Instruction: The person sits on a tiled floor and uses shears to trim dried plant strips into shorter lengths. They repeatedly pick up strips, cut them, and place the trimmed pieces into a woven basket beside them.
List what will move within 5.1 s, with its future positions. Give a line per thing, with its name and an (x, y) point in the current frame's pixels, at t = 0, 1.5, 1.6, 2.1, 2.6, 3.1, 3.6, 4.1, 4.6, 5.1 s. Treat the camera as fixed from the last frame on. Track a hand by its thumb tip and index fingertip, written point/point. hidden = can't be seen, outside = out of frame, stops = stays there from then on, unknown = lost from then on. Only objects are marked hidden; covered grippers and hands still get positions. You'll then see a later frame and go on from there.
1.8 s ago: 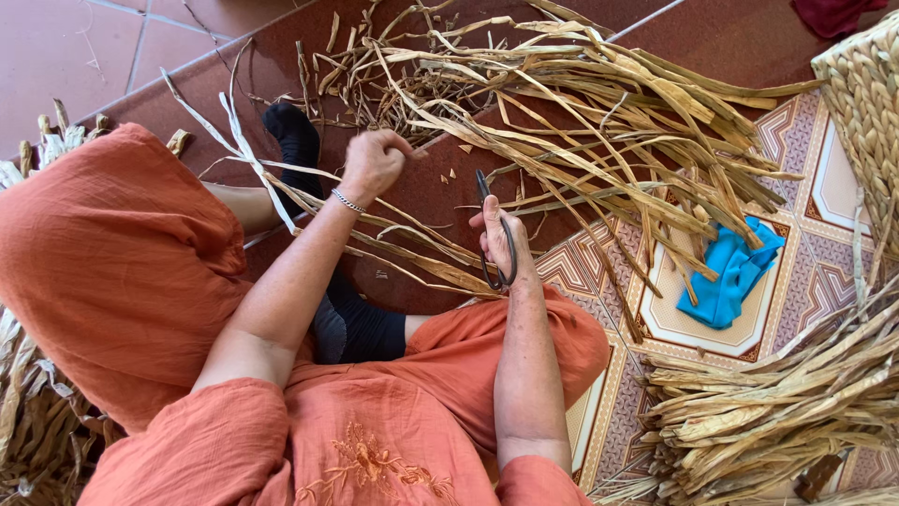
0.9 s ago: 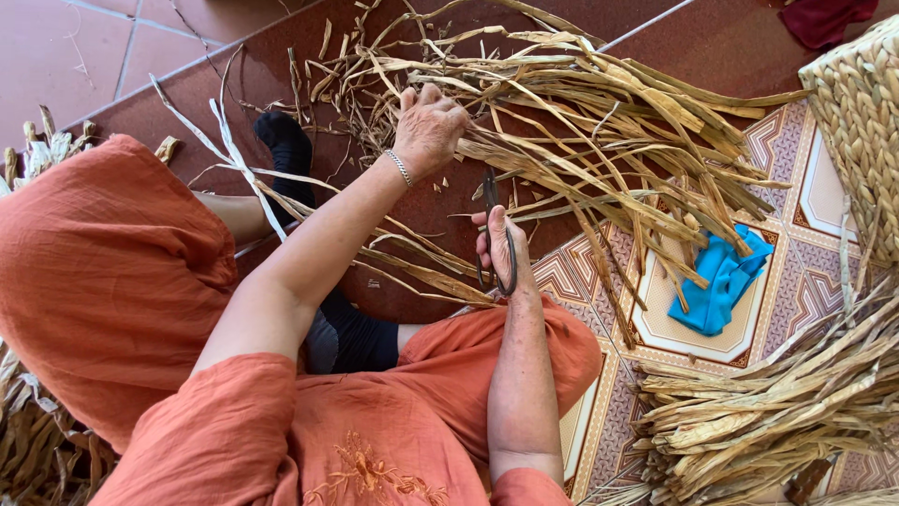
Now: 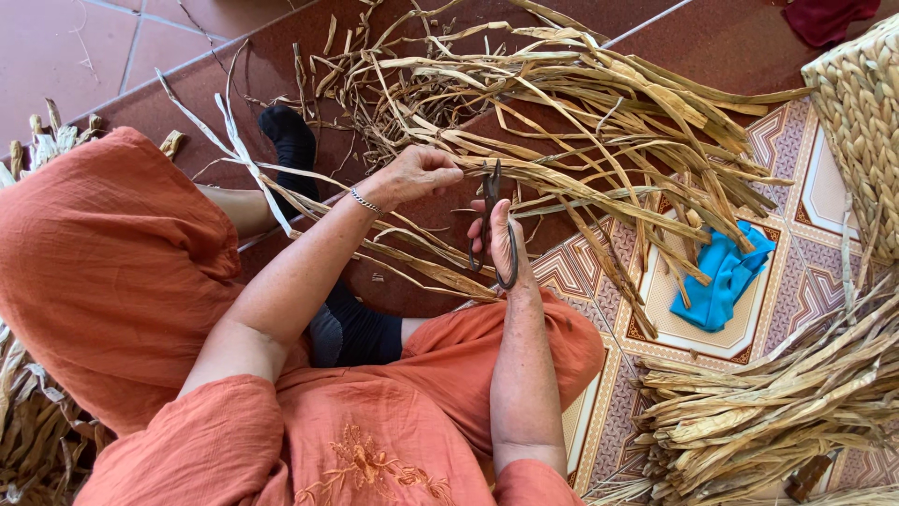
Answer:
black metal shears: (496, 229) (508, 235) (507, 233) (513, 233) (523, 221) (629, 252) (617, 242) (507, 243) (490, 238) (501, 236)
thin dried plant strip: hidden hidden hidden hidden hidden hidden (564, 208) (549, 197) (547, 200) (552, 207)
left hand: (458, 175)/(457, 182) (261, 17)/(274, 32) outside/(236, 12) (395, 143)/(405, 134) (477, 214)/(484, 212) (398, 148)/(397, 148) (445, 209)/(474, 165) (451, 176)/(451, 158) (439, 182)/(442, 174) (394, 139)/(398, 129)
right hand: (508, 201)/(474, 205) (517, 193)/(492, 224) (517, 193)/(493, 224) (522, 193)/(496, 225) (504, 196)/(511, 196) (624, 224)/(637, 227) (605, 219)/(621, 218) (517, 215)/(486, 223) (499, 204)/(472, 229) (506, 202)/(483, 224)

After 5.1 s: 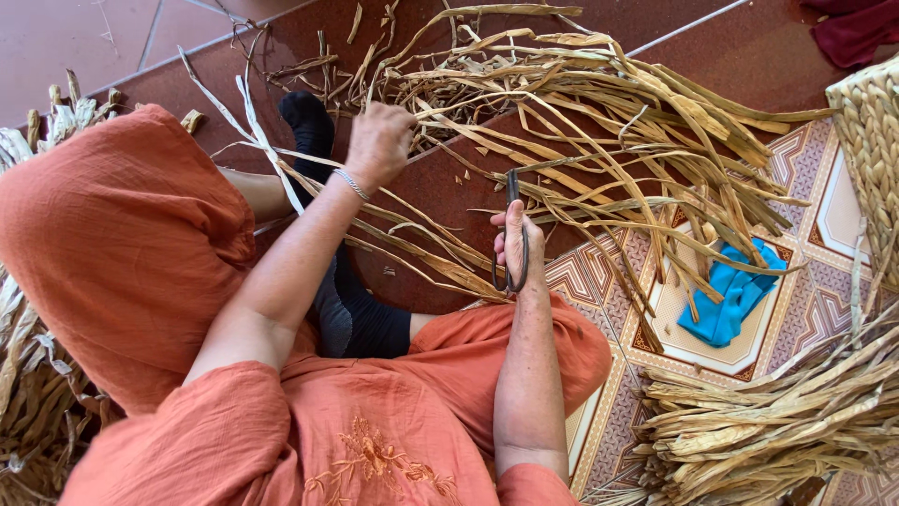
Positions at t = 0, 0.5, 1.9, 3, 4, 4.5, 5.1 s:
black metal shears: (511, 236) (489, 238) (607, 256) (626, 286) (581, 242) (569, 243) (565, 237)
left hand: (410, 132)/(414, 122) (443, 168)/(440, 171) (514, 211)/(530, 174) (381, 100)/(402, 85) (567, 192)/(581, 188) (567, 194)/(570, 190) (557, 193)/(556, 193)
right hand: (519, 203)/(494, 223) (488, 208)/(471, 232) (610, 236)/(600, 241) (674, 295)/(649, 275) (592, 230)/(577, 212) (586, 229)/(561, 207) (570, 222)/(552, 218)

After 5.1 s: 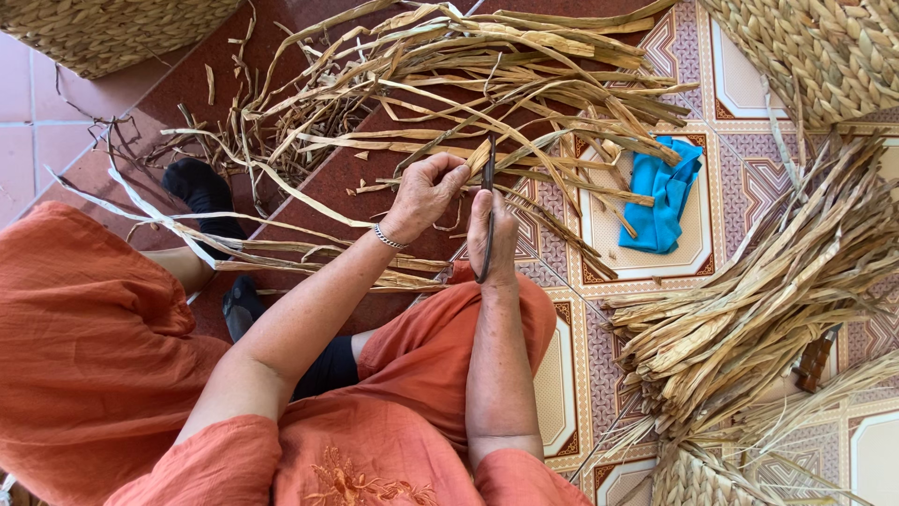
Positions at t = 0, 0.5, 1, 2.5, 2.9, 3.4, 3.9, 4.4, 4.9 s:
black metal shears: (487, 208) (505, 206) (512, 208) (495, 212) stops
long dried plant strip: (326, 214) (326, 209) (286, 237) hidden hidden hidden hidden hidden hidden
small bunch of dried strips: (288, 249) (288, 249) (300, 252) (312, 225) (315, 219) (520, 108) (530, 121) (594, 151) outside
left hand: (466, 170)/(467, 170) (460, 201)/(463, 192) (408, 292)/(420, 252) (426, 219)/(442, 199) (452, 221)/(461, 197) (539, 121)/(531, 133) (413, 155)/(404, 185) (373, 160)/(377, 152) (317, 201)/(320, 178)
right hand: (485, 192)/(474, 195) (485, 189)/(488, 184) (494, 206)/(514, 200) (451, 200)/(446, 187) (469, 190)/(466, 183) (613, 75)/(586, 79) outside outside unknown

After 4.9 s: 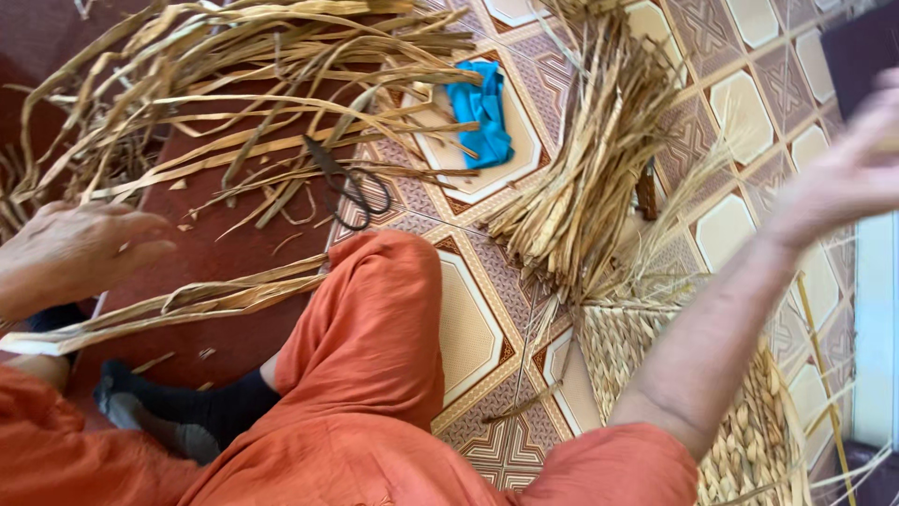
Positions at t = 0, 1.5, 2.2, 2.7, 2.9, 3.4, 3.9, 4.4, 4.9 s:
bunch of long dried strips: (176, 305) (158, 313) (199, 256) (211, 218) (229, 217) (212, 174) (131, 180) (205, 214) (295, 195)
left hand: (164, 259)/(157, 235) (267, 289)/(267, 267) (286, 219)/(281, 213) (281, 185)/(285, 192) (284, 190)/(290, 198) (242, 161)/(245, 161) (231, 145)/(231, 143) (304, 161)/(312, 178) (270, 214)/(265, 245)

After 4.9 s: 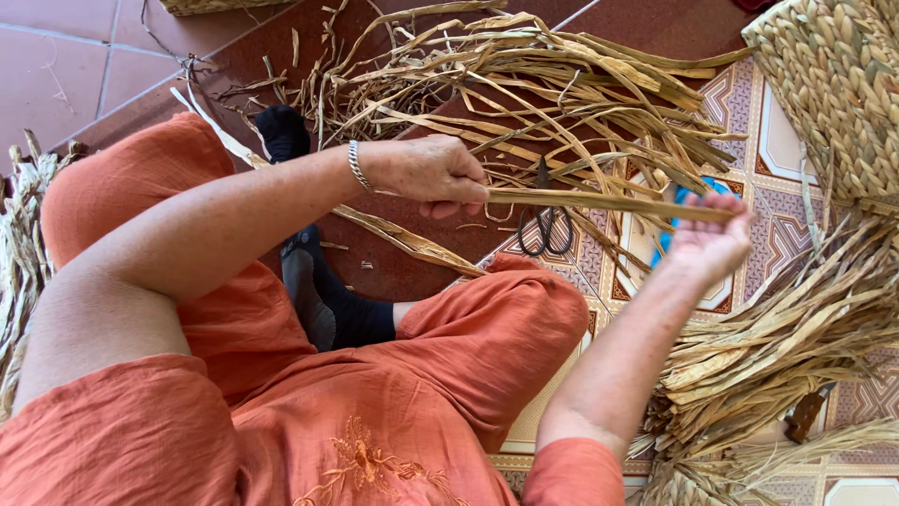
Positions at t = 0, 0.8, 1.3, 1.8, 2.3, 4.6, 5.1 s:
bunch of long dried strips: (520, 197) (481, 175) (472, 173) (438, 207) (506, 205) (540, 166) (540, 167)
left hand: (484, 197)/(461, 215) (410, 222)/(410, 213) (452, 208)/(460, 202) (526, 202)/(529, 197) (522, 209)/(499, 229) unknown
right hand: (753, 216)/(736, 206) (674, 209)/(659, 201) (639, 218)/(626, 207) (564, 187)/(549, 181) (689, 201)/(674, 192) (736, 208)/(716, 201) (733, 208)/(713, 202)

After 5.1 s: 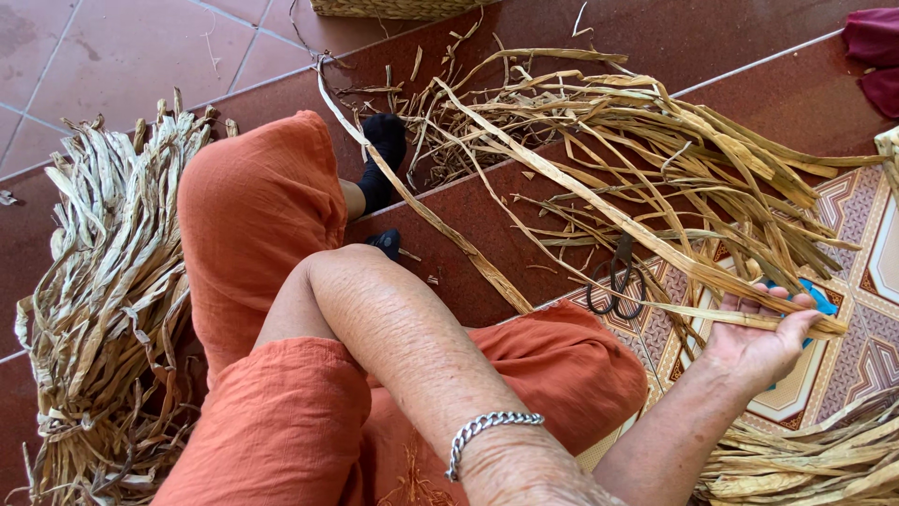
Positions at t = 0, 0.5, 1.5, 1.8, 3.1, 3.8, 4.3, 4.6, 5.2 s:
bunch of long dried strips: (618, 221) (613, 219) (608, 220) (520, 249) (665, 292) (600, 285) (591, 306) outside (833, 449)
wide dried plant strip: (414, 205) (414, 205) (417, 211) (463, 226) (669, 293) (602, 285) (590, 305) outside (846, 459)
right hand: (824, 316)/(802, 304) (823, 313)/(799, 302) (804, 309)/(779, 291) (682, 245)/(668, 240) outside/(896, 352) (843, 407)/(819, 406) outside outside (702, 454)/(724, 469)

